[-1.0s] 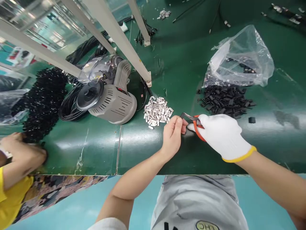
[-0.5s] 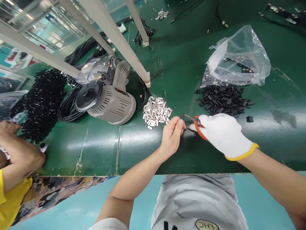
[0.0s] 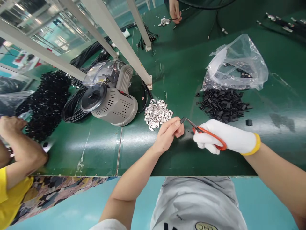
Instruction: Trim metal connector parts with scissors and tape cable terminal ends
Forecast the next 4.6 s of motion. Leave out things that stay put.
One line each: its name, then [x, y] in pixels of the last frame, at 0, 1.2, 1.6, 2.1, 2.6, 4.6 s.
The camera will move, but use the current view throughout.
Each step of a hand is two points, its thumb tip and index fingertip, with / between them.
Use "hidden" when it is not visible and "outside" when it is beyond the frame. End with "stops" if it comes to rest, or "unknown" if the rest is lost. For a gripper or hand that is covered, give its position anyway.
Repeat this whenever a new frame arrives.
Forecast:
orange-handled scissors: [203, 132] [196, 130] [196, 130] [197, 130] [196, 129] [231, 119]
small black connector piece: [182, 121] hidden hidden hidden hidden [192, 117]
left hand: [181, 122]/[178, 133] [182, 131]/[170, 135] [181, 129]/[170, 135] [183, 130]/[172, 135] [183, 129]/[172, 135] [197, 22]/[196, 25]
right hand: [198, 137]/[214, 147] [194, 135]/[207, 132] [193, 137]/[206, 132] [193, 137]/[206, 132] [193, 137]/[205, 131] [284, 77]/[276, 81]

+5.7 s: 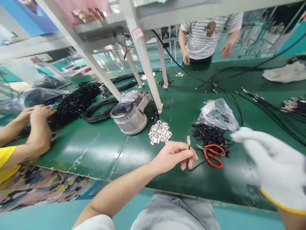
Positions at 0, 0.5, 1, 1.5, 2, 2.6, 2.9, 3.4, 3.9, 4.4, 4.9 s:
black cable with metal terminal ends: [240, 112] [222, 129] [214, 125] [216, 125] [216, 126] [214, 125] [214, 126] [217, 127] [218, 127] [216, 126] [215, 125]
left hand: [196, 153]/[196, 162] [186, 152]/[184, 158] [177, 137]/[182, 134] [181, 143]/[181, 138] [180, 143]/[180, 140] [181, 142]/[180, 140] [181, 140]/[178, 140] [180, 138]/[180, 138] [181, 138]/[181, 140] stops

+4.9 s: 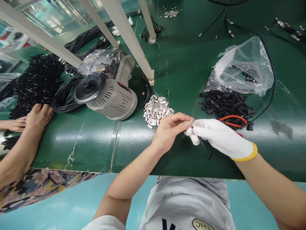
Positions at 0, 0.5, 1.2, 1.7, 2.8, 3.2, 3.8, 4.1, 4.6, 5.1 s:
black cable with metal terminal ends: [274, 88] [273, 90] [269, 90] [270, 91] [301, 94] [304, 96] [293, 98] [290, 95] [285, 94] [287, 97]
left hand: [193, 124]/[191, 122] [192, 122]/[192, 122] [192, 124]/[193, 123] [194, 131]/[200, 126] [195, 133]/[202, 130] [196, 134]/[198, 129] [192, 119]/[187, 121] [190, 118]/[188, 122] [188, 117]/[185, 125] [193, 123]/[185, 125]
right hand: [191, 130]/[190, 137] [191, 128]/[197, 139] [189, 128]/[190, 133] [201, 125]/[201, 128] [206, 128]/[206, 135] [208, 127]/[212, 136] [192, 132]/[198, 134] [189, 132]/[203, 139] [189, 132]/[199, 141] [188, 132]/[198, 140]

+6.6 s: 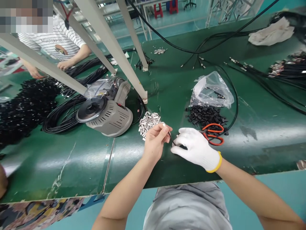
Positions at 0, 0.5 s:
left hand: [170, 126]/[169, 132] [171, 133]/[170, 132]

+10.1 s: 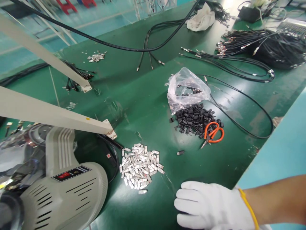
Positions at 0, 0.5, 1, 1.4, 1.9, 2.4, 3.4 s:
orange-handled scissors: [212, 135] [212, 135] [212, 135] [212, 135] [212, 137] [209, 141] [199, 158]
small black connector piece: [181, 153] [181, 153] [181, 153] [181, 153] [181, 153] [184, 153] [173, 163]
green-handled pliers: hidden hidden outside [152, 120] [156, 123] stops
right hand: outside/[191, 219] [194, 219]/[189, 224] outside [242, 188]/[230, 185] [231, 139]/[220, 139] [227, 164]/[212, 147] [198, 175]/[192, 167]

